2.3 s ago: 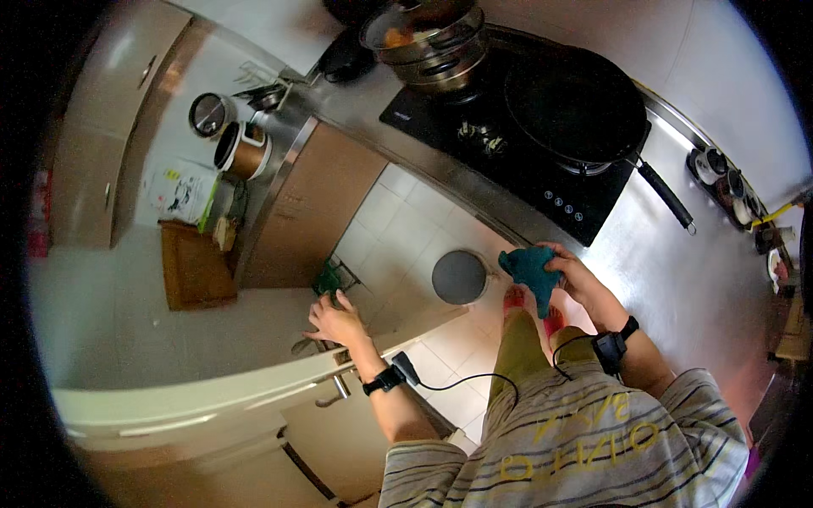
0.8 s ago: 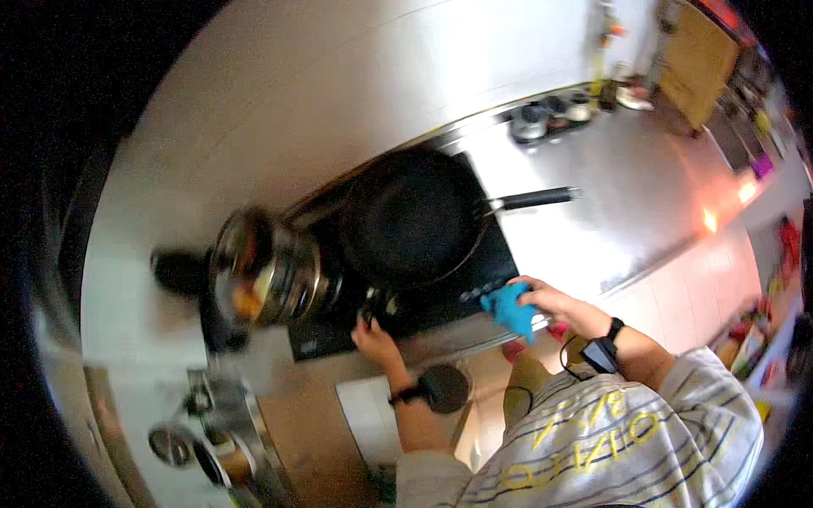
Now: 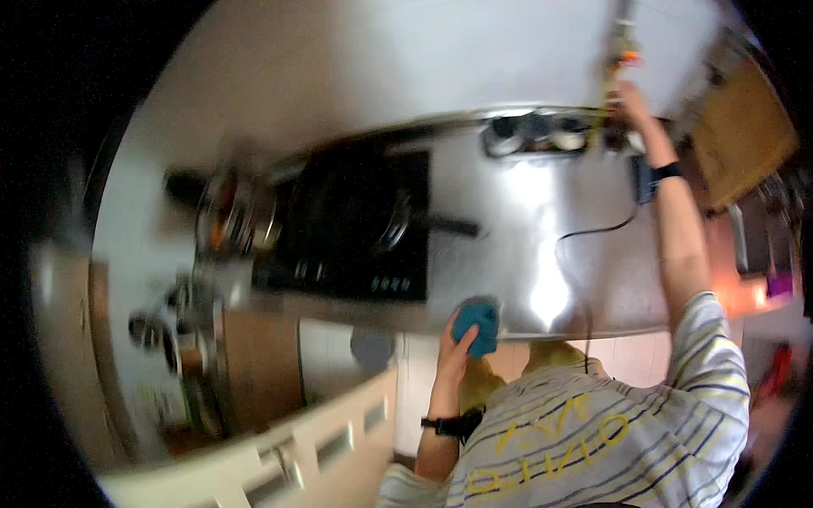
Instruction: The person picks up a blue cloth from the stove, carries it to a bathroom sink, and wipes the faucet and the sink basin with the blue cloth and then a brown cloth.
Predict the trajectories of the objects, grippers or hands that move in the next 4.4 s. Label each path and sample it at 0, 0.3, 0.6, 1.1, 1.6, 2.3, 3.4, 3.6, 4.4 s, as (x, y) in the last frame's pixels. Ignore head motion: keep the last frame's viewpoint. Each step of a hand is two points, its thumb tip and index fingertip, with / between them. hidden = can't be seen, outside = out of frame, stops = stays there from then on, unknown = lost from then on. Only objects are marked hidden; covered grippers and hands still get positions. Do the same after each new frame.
blue cloth: (476, 326) (477, 343) (457, 375) (507, 308) (540, 287) (410, 374) (445, 379) (443, 380) (371, 439)
white bucket with round grey lid: (372, 347) (372, 347) (372, 347) (372, 347) (372, 347) (372, 347) (377, 327) (393, 331) (398, 485)
left hand: (476, 327)/(465, 310) (475, 344)/(464, 330) (455, 375)/(440, 363) (512, 313)/(495, 287) (548, 287)/(534, 265) (387, 367)/(399, 363) (391, 335)/(395, 332) (408, 343)/(411, 341) (425, 492)/(431, 487)
right hand: (613, 81)/(610, 90) (619, 51)/(612, 61) (619, 56)/(614, 67) (625, 65)/(619, 75) (617, 94)/(603, 92) (404, 379)/(411, 362) (441, 383)/(448, 381) (440, 382)/(446, 379) (367, 441)/(367, 436)

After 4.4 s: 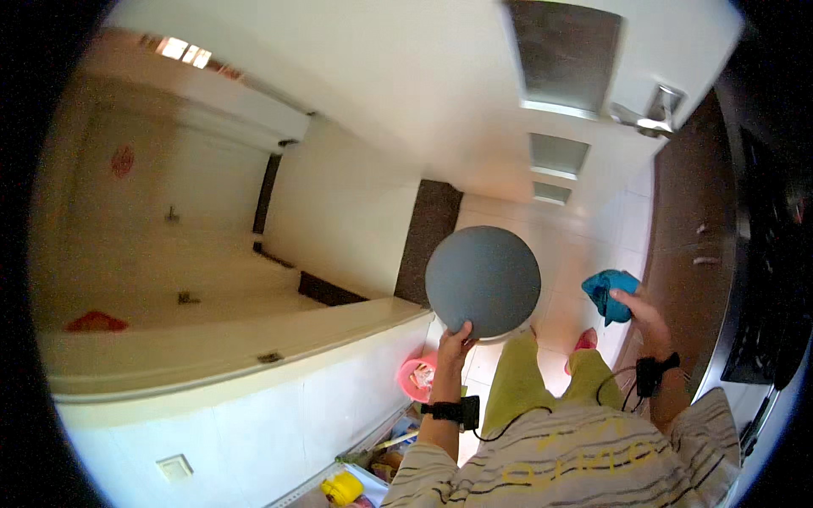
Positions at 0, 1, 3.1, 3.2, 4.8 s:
blue cloth: (610, 293) (335, 172) (270, 173) (259, 179) (214, 220)
white bucket with round grey lid: (483, 283) (304, 201) (265, 140) (265, 140) hidden
left hand: (467, 321)/(464, 316) (317, 227)/(324, 232) (272, 174)/(282, 173) (267, 181)/(272, 182) (208, 223)/(217, 230)
right hand: (612, 293)/(606, 280) (330, 168)/(336, 173) (264, 175)/(265, 167) (249, 180)/(247, 173) (138, 192)/(135, 189)

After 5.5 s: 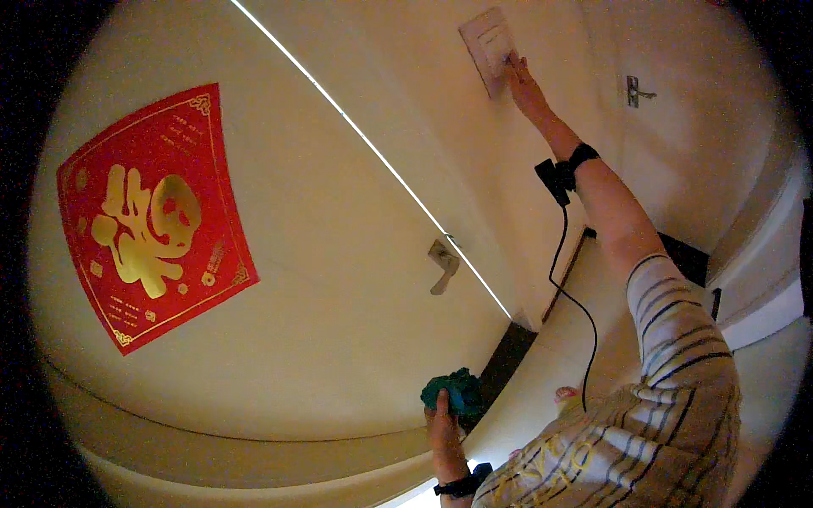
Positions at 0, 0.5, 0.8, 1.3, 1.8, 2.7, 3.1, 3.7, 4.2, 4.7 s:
blue cloth: (452, 395) (454, 393) (432, 435) outside outside outside outside outside (401, 431) (462, 331)
cream door with red and gold poster: (280, 254) (280, 254) (280, 254) (280, 254) (280, 254) (280, 254) (280, 254) (280, 254) (280, 254) (278, 319)
left hand: (440, 394)/(436, 387) (443, 393)/(443, 387) (422, 435)/(423, 426) outside outside (206, 506)/(193, 493) outside/(190, 507) outside (428, 416)/(414, 398) (403, 332)/(385, 311)
right hand: (501, 74)/(510, 49) (494, 86)/(487, 66) (445, 389)/(416, 366) outside outside outside outside outside (399, 438)/(392, 423) (456, 333)/(457, 319)

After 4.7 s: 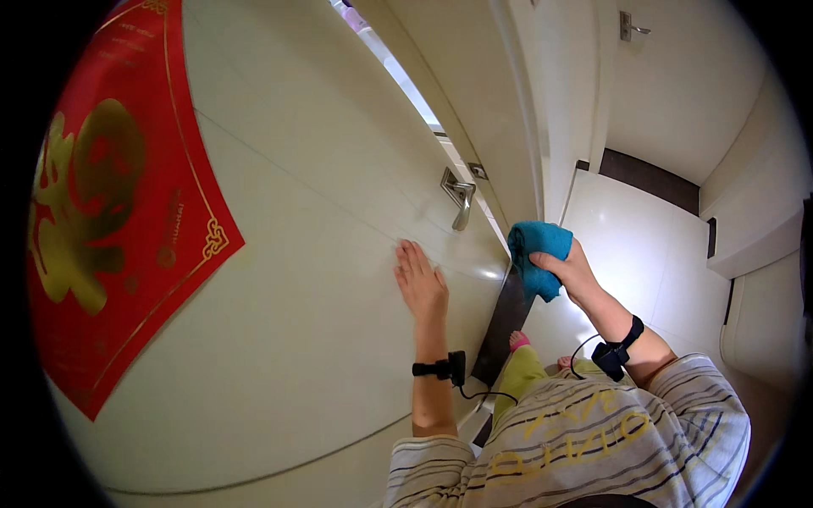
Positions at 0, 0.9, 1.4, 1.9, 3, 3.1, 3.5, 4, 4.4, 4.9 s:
blue cloth: (539, 255) (421, 193) (401, 160) (383, 144) (432, 97) (436, 95) (443, 92) (443, 95) stops
cream door with red and gold poster: (273, 279) (245, 286) (235, 287) (231, 308) hidden hidden hidden hidden hidden hidden
left hand: (437, 271)/(413, 247) (375, 225)/(355, 216) (342, 239)/(332, 236) (321, 242)/(315, 249) (429, 93)/(433, 93) (433, 92)/(437, 91) (440, 88)/(445, 87) (441, 92)/(447, 90) stops
right hand: (533, 258)/(527, 240) (417, 185)/(417, 189) (398, 150)/(402, 153) (380, 134)/(385, 138) (435, 59)/(435, 46) (440, 56)/(438, 45) stops

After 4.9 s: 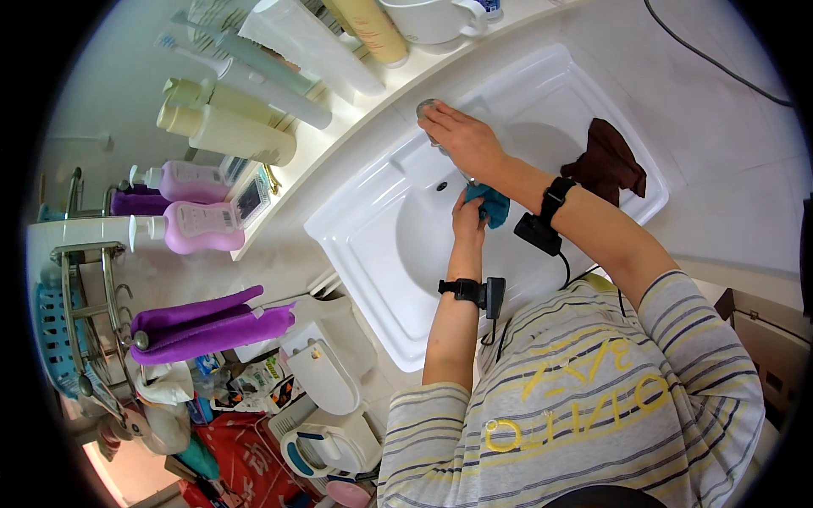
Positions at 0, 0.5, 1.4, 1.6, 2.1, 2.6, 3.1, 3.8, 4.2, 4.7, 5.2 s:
blue cloth: (488, 203) (474, 200) (476, 198) (481, 193) (473, 196) (462, 198) (461, 200) (484, 197) (492, 210) (492, 203) (493, 203)
left hand: (479, 202)/(477, 184) (462, 207)/(459, 195) (463, 197)/(466, 190) (464, 195)/(467, 188) (449, 208)/(448, 198) (431, 205)/(434, 210) (414, 207)/(423, 209) (452, 214)/(450, 216) (467, 188)/(474, 189) (483, 213)/(476, 203) (517, 196)/(504, 196)
right hand: (444, 138)/(426, 123) (440, 138)/(424, 122) (441, 145)/(424, 117) (490, 168)/(494, 145) (495, 176)/(501, 175) (495, 171)/(497, 173) (487, 170)/(488, 173) (488, 157)/(488, 164) (501, 227)/(498, 209) (491, 175)/(483, 186) (499, 186)/(483, 199)

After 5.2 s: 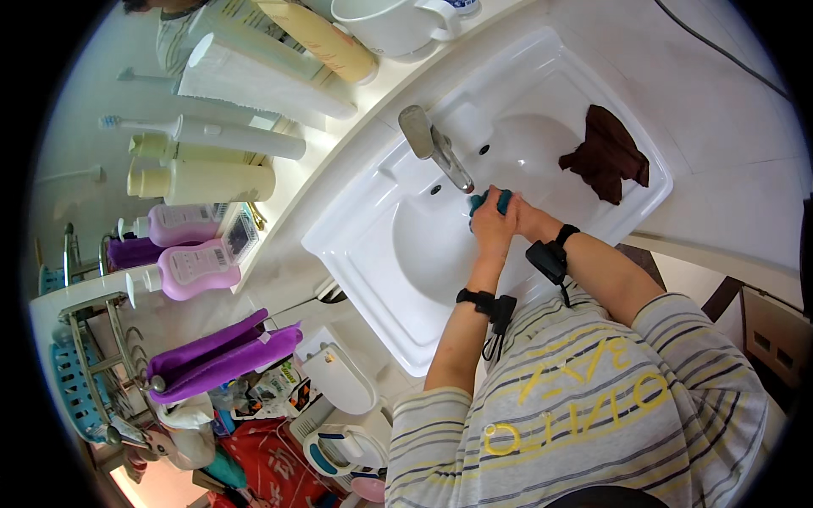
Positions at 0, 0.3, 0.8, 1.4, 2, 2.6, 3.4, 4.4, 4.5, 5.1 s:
blue cloth: (490, 202) (475, 205) (481, 203) (493, 203) (466, 196) (460, 214) (483, 197) (489, 207) (489, 209) (480, 199)
left hand: (515, 195)/(502, 195) (450, 188)/(454, 191) (489, 189)/(472, 190) (477, 178)/(484, 179) (424, 204)/(428, 206) (417, 217)/(420, 219) (459, 196)/(460, 192) (474, 198)/(477, 200) (477, 196)/(480, 199) (447, 173)/(426, 147)
right hand: (495, 184)/(480, 197) (477, 175)/(472, 192) (478, 187)/(467, 196) (483, 184)/(481, 195) (490, 175)/(497, 171) (474, 174)/(472, 178) (496, 169)/(496, 168) (491, 176)/(480, 191) (488, 179)/(477, 194) (483, 171)/(478, 185)

